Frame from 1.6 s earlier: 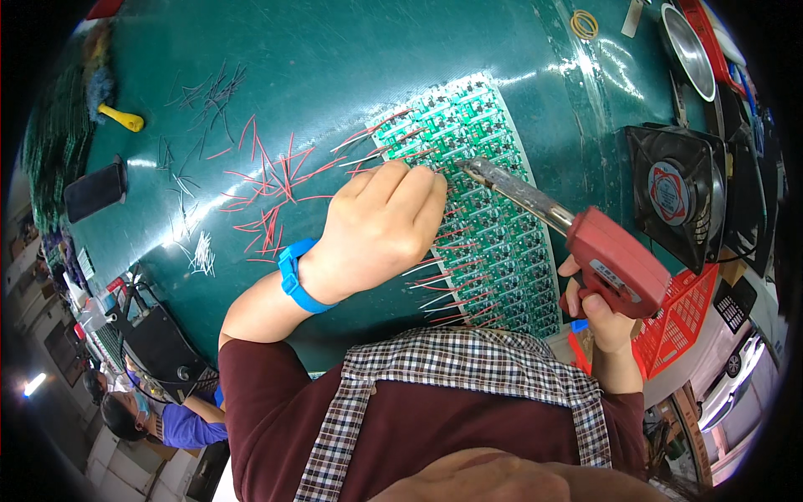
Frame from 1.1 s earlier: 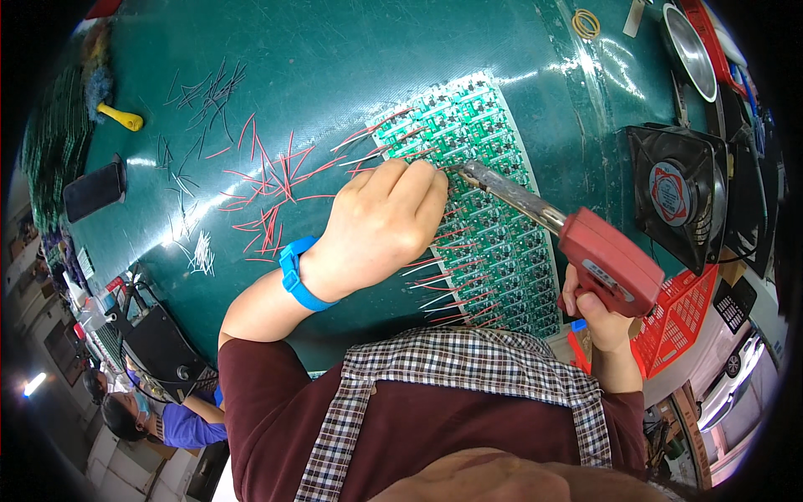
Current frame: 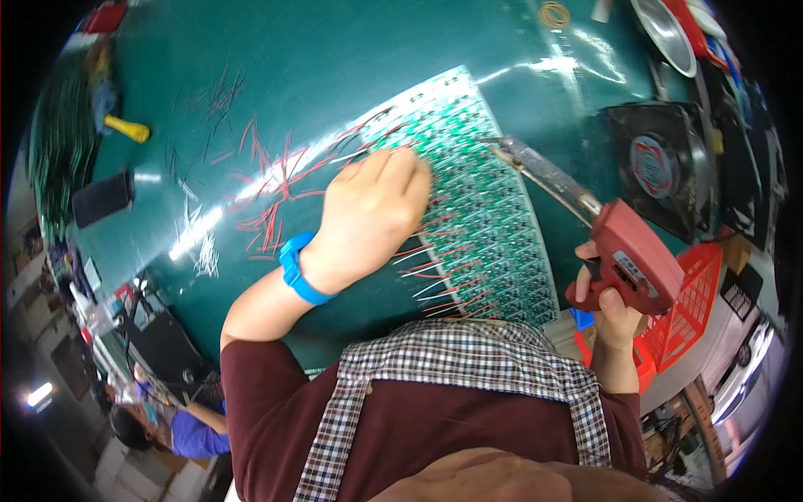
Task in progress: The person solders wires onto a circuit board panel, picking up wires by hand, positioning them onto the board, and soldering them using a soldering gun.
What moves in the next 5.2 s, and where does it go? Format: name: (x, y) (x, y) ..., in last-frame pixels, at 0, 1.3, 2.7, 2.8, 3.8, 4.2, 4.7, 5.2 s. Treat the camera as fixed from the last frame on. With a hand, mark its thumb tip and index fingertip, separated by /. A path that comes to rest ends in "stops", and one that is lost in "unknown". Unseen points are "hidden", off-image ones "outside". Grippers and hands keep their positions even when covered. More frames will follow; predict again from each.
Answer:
red soldering gun: (611, 233) (561, 226) (565, 217) (563, 217) (564, 237) (558, 237) (577, 244) (568, 262)
left hand: (398, 187)/(420, 167) (405, 196)/(415, 175) (404, 192)/(418, 167) (404, 192)/(418, 167) (409, 207)/(424, 185) (410, 210)/(427, 183) (411, 207)/(425, 180) (410, 223)/(432, 192)
right hand: (606, 297)/(601, 227) (556, 273)/(551, 224) (551, 276)/(550, 228) (552, 275)/(550, 230) (556, 289)/(553, 253) (556, 281)/(547, 256) (554, 302)/(559, 245) (549, 307)/(559, 250)

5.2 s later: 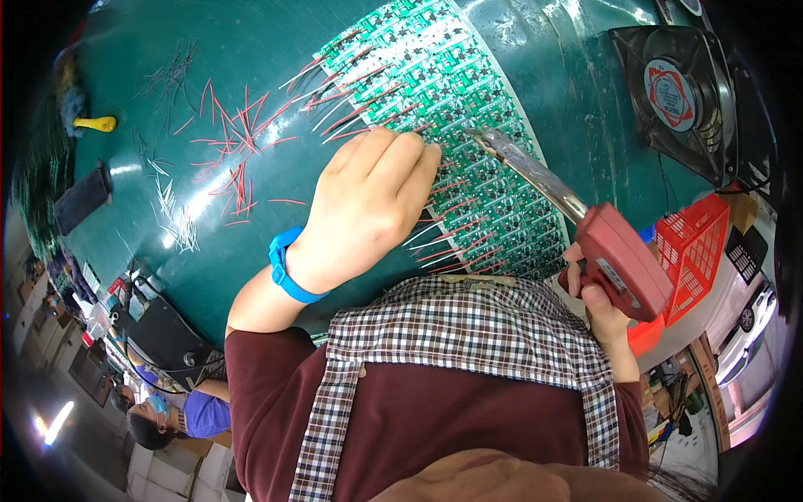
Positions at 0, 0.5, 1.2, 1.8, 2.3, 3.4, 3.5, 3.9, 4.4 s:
red soldering gun: (600, 237) (585, 237) (585, 236) (587, 235) (598, 241) (578, 249) (578, 249) (577, 249) (569, 249)
left hand: (413, 185)/(439, 148) (420, 182)/(433, 156) (416, 181)/(444, 148) (417, 178)/(433, 152) (410, 177)/(438, 145) (419, 193)/(443, 162) stops
right hand: (576, 289)/(588, 221) (566, 293)/(576, 220) (564, 289)/(578, 221) (567, 287)/(577, 222) (579, 301)/(582, 237) (560, 301)/(571, 231) (560, 300)/(572, 231) (559, 299)/(571, 232) (548, 297)/(562, 232)

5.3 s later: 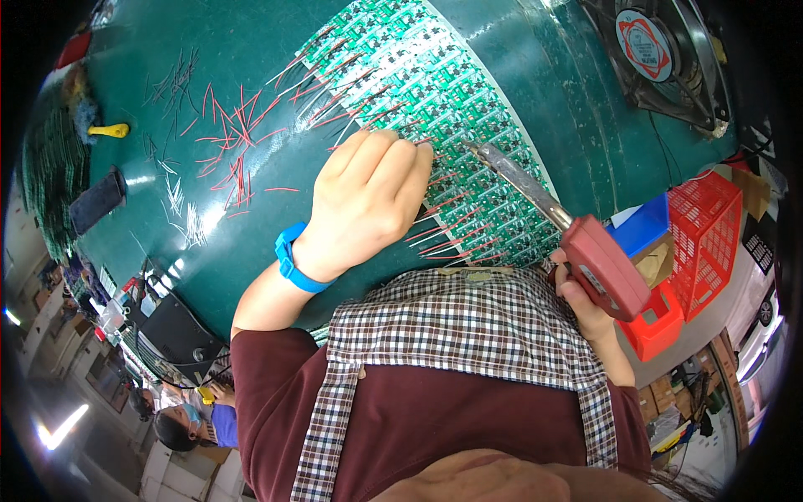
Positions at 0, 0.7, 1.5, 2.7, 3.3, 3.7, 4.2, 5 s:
red soldering gun: (583, 245) (576, 244) (584, 228) (578, 245) (574, 246) (582, 238) (584, 237) (574, 242)
left hand: (406, 179)/(430, 142) (423, 190)/(448, 161) (414, 177)/(439, 143) (422, 188)/(448, 160) (426, 192)/(450, 163) (422, 187)/(445, 158) (421, 180)/(434, 156) (430, 189)/(450, 163)
right hand: (553, 285)/(570, 225) (554, 290)/(568, 228) (569, 272)/(569, 217) (557, 290)/(566, 228) (553, 293)/(561, 237) (563, 282)/(570, 220) (573, 285)/(570, 227) (567, 283)/(558, 253)

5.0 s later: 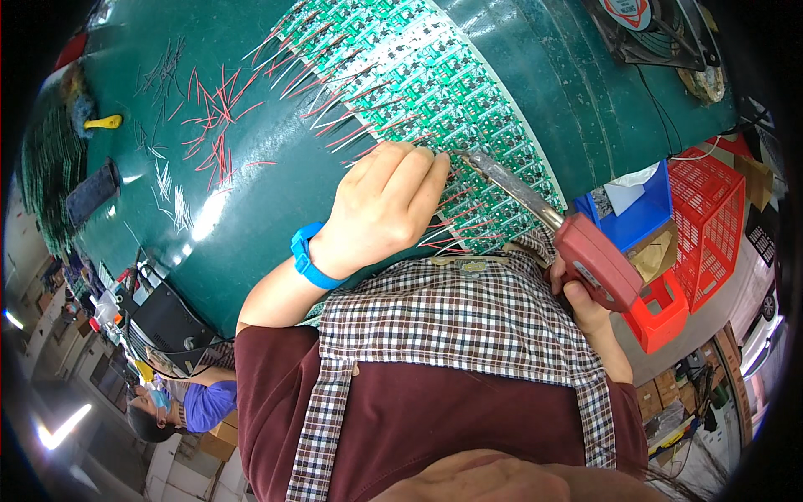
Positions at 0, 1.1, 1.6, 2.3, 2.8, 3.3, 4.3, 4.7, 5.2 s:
red soldering gun: (576, 241) (582, 239) (612, 213) (614, 208) (612, 213) (611, 215) (614, 211) stops
bunch of black wires: (167, 67) (167, 67) (167, 67) (167, 67) (186, 42) (168, 57) (163, 81) (156, 94) (289, 163)
right hand: (567, 285)/(559, 252) (568, 286)/(567, 228) (598, 264)/(594, 214) (600, 255)/(597, 212) (595, 259)/(593, 213) (596, 260)/(598, 210) (600, 255)/(596, 213) (601, 260)/(596, 216) (598, 261)/(604, 207)

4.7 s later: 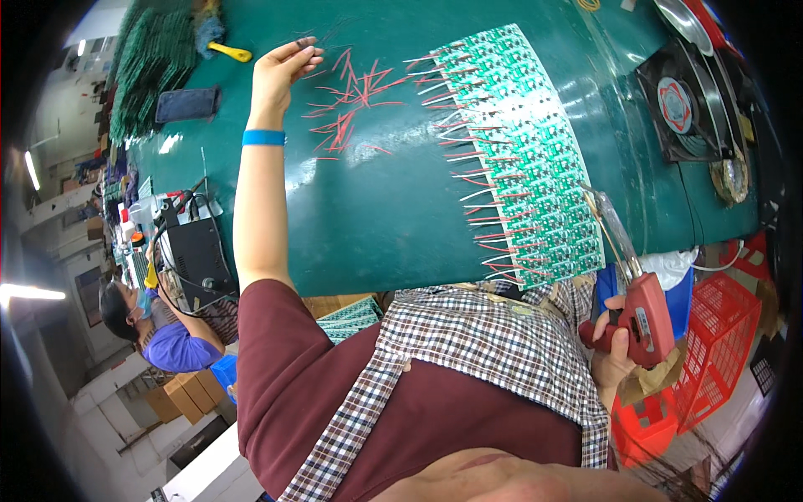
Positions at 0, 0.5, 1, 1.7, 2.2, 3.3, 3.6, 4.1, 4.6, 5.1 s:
red soldering gun: (641, 296) (643, 293) (574, 251) (610, 252) (586, 270) (606, 319) (601, 319) (654, 322) (730, 266) (608, 321)
bunch of black wires: (310, 48) (414, 153) (552, 261) (558, 279) hidden hidden hidden hidden hidden hidden
left hand: (307, 49)/(310, 42) (413, 162)/(421, 156) (549, 263)/(550, 273) (551, 272)/(557, 257) (559, 280)/(565, 277) (491, 229)/(518, 207) (489, 228)/(515, 206) (496, 225)/(521, 205) (491, 217)/(507, 200) (499, 231)/(525, 212)
right hand: (622, 330)/(624, 296) (620, 328)/(633, 286) (583, 275)/(602, 235) (567, 295)/(598, 243) (564, 289)/(600, 251) (573, 355)/(595, 311) (561, 354)/(591, 311) (623, 354)/(632, 301) (732, 287)/(735, 257) (575, 348)/(596, 307)

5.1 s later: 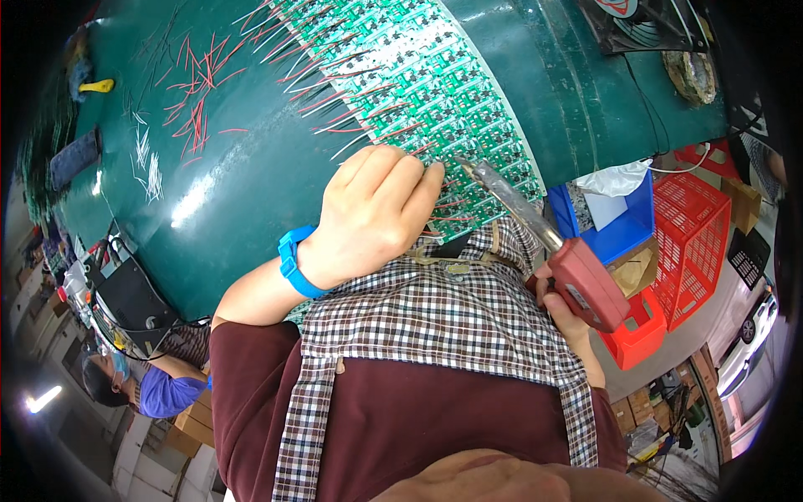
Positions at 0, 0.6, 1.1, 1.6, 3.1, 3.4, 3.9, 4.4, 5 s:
red soldering gun: (570, 262) (562, 262) (576, 264) (574, 266) (571, 273) (564, 276) (561, 274) (556, 279) (568, 279)
left hand: (413, 192)/(440, 162) (414, 193)/(443, 168) (418, 196)/(445, 168) (419, 197)/(441, 169) (425, 209)/(449, 183) (429, 223)/(455, 202) (430, 220)/(455, 199) (434, 217)/(456, 198) (433, 212)/(456, 193)
right hand: (537, 299)/(553, 246) (534, 303)/(548, 252) (533, 303)/(552, 256) (548, 308)/(558, 249) (544, 313)/(555, 253) (538, 315)/(554, 261) (537, 312)/(550, 260) (530, 314)/(551, 266) (543, 319)/(553, 259)

